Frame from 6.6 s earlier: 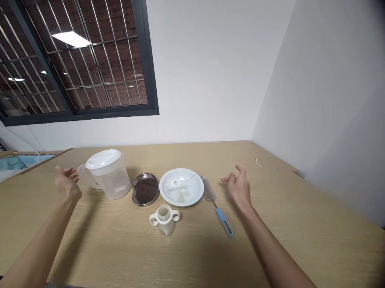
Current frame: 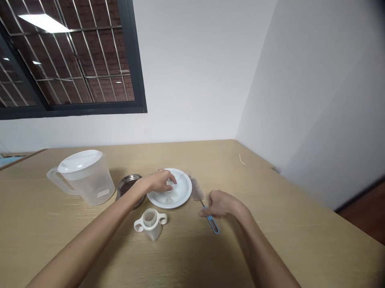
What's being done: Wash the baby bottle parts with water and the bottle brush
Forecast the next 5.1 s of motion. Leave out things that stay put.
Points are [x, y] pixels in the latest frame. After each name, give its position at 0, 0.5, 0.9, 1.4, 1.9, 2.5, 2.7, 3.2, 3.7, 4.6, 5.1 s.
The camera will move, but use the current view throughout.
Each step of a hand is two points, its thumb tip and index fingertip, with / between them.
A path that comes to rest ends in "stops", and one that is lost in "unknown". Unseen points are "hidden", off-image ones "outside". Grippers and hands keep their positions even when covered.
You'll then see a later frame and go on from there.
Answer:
bottle brush with blue handle: [203, 205] [206, 196] [210, 177] [190, 174] [185, 179] [185, 179] [184, 181] stops
clear plastic bottle cap: [165, 191] [167, 188] [156, 177] [150, 177] [148, 180] [146, 180] [145, 180] [144, 181] [144, 178] stops
left hand: [171, 188]/[175, 184] [172, 189]/[173, 188] [166, 181]/[165, 169] [148, 182]/[146, 172] [143, 185]/[143, 177] [143, 187]/[140, 178] [143, 187]/[139, 178] [143, 188]/[136, 178] [142, 185]/[138, 179] [134, 178]/[140, 180] [135, 179]/[138, 177]
right hand: [204, 213]/[218, 214] [211, 204]/[218, 211] [213, 180]/[216, 186] [197, 177]/[197, 177] [190, 182]/[187, 187] [191, 184]/[187, 187] [189, 184]/[186, 190] [189, 186]/[186, 189] [190, 186]/[185, 185] [186, 189]/[182, 186] [189, 188]/[184, 184]

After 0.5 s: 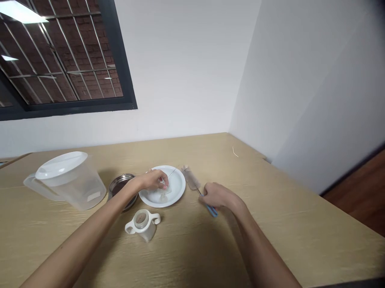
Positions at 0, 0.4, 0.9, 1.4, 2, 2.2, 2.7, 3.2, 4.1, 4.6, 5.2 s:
bottle brush with blue handle: [200, 191] [203, 172] [183, 170] [177, 176] [177, 176] [177, 178] stops
clear plastic bottle cap: [161, 186] [148, 176] [142, 177] [140, 179] [138, 180] [137, 180] [136, 181] [136, 178] stops
left hand: [165, 188]/[166, 186] [157, 180]/[157, 168] [139, 182]/[137, 172] [133, 186]/[134, 177] [133, 188]/[130, 178] [133, 188]/[129, 179] [133, 189]/[126, 179] [132, 186]/[128, 180] [123, 180]/[130, 181] [124, 181]/[128, 177] [123, 180]/[129, 181]
right hand: [205, 200]/[212, 206] [206, 175]/[209, 181] [189, 173]/[189, 174] [182, 179]/[179, 184] [183, 181]/[180, 185] [181, 182]/[179, 188] [181, 184]/[178, 187] [182, 184]/[178, 183] stops

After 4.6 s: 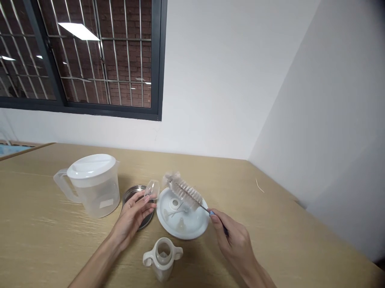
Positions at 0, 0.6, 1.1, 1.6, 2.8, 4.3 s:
clear plastic bottle cap: [152, 190] [153, 191] [157, 195] [155, 197] [158, 199] [159, 200]
left hand: [150, 196]/[151, 192] [148, 194]/[152, 196] [155, 203]/[150, 191] [154, 201]/[149, 189] [156, 206]/[150, 187] [156, 207]/[152, 190]

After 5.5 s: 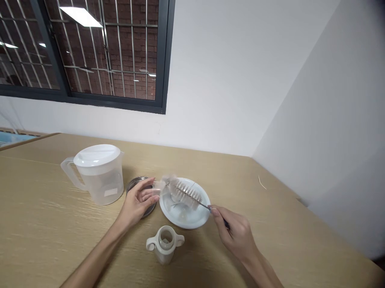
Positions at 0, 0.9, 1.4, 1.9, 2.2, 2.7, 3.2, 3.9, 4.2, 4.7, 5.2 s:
bottle brush with blue handle: [201, 203] [199, 204] [202, 201] [205, 198] [202, 201] [204, 199] [206, 198] [201, 202] [204, 200] [197, 207] [198, 213]
clear plastic bottle cap: [159, 189] [161, 190] [159, 189] [157, 189] [156, 188] [161, 193] [162, 192] [154, 190] [151, 189] [154, 192] [155, 199]
left hand: [159, 196]/[154, 179] [160, 198]/[153, 180] [159, 197]/[152, 180] [159, 198]/[153, 183] [158, 196]/[153, 182] [160, 200]/[153, 181] [161, 200]/[154, 183] [157, 195]/[150, 181] [155, 195]/[147, 181] [159, 199]/[151, 182] [160, 209]/[158, 189]
right hand: [215, 212]/[208, 209] [214, 213]/[207, 209] [215, 211]/[209, 207] [217, 208]/[211, 206] [216, 210]/[209, 207] [216, 209]/[210, 206] [217, 209]/[211, 206] [214, 211]/[209, 208] [218, 210]/[211, 207] [211, 215]/[204, 211] [210, 218]/[204, 220]

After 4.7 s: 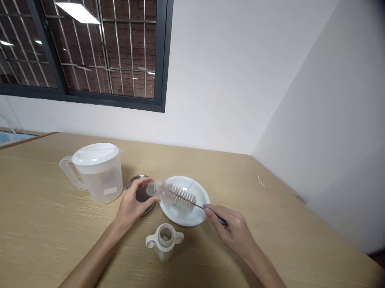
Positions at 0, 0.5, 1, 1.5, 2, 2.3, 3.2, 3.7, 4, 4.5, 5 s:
bottle brush with blue handle: [196, 205] [197, 210] [195, 215] [191, 206] [195, 208] [192, 207] [195, 208] [190, 208] [193, 206] [194, 207] [190, 205]
clear plastic bottle cap: [153, 190] [155, 197] [158, 202] [154, 197] [157, 201] [154, 198] [157, 202] [155, 198] [156, 199] [157, 202] [154, 199]
left hand: [158, 197]/[150, 180] [160, 207]/[157, 187] [163, 213]/[163, 193] [159, 208]/[155, 185] [161, 214]/[157, 189] [161, 208]/[155, 185] [165, 214]/[160, 191] [160, 209]/[155, 185] [162, 211]/[156, 187] [164, 214]/[160, 191] [160, 208]/[155, 184]
right hand: [210, 213]/[203, 208] [209, 215]/[203, 217] [208, 213]/[208, 228] [209, 212]/[210, 209] [215, 208]/[215, 220] [207, 215]/[210, 207] [213, 209]/[210, 212] [205, 216]/[210, 210] [208, 210]/[210, 207] [210, 210]/[208, 209] [206, 213]/[211, 212]

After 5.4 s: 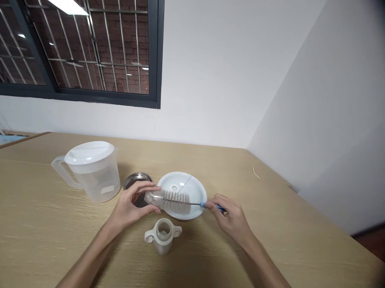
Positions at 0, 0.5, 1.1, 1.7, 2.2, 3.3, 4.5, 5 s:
bottle brush with blue handle: [190, 203] [187, 199] [187, 195] [188, 201] [186, 199] [186, 200] [205, 179] [203, 179]
clear plastic bottle cap: [152, 198] [150, 195] [151, 193] [151, 195] [149, 194] [148, 196] [136, 187] [136, 186]
left hand: [159, 209]/[154, 185] [155, 204]/[150, 181] [157, 198]/[151, 180] [158, 203]/[152, 183] [155, 199]/[150, 181] [152, 187]/[147, 180] [138, 184]/[139, 177] [137, 185]/[137, 178]
right hand: [208, 203]/[207, 208] [206, 206]/[206, 200] [207, 202]/[208, 197] [208, 202]/[206, 205] [207, 203]/[208, 203] [211, 204]/[205, 199] [219, 190]/[218, 191] [218, 191]/[218, 192]

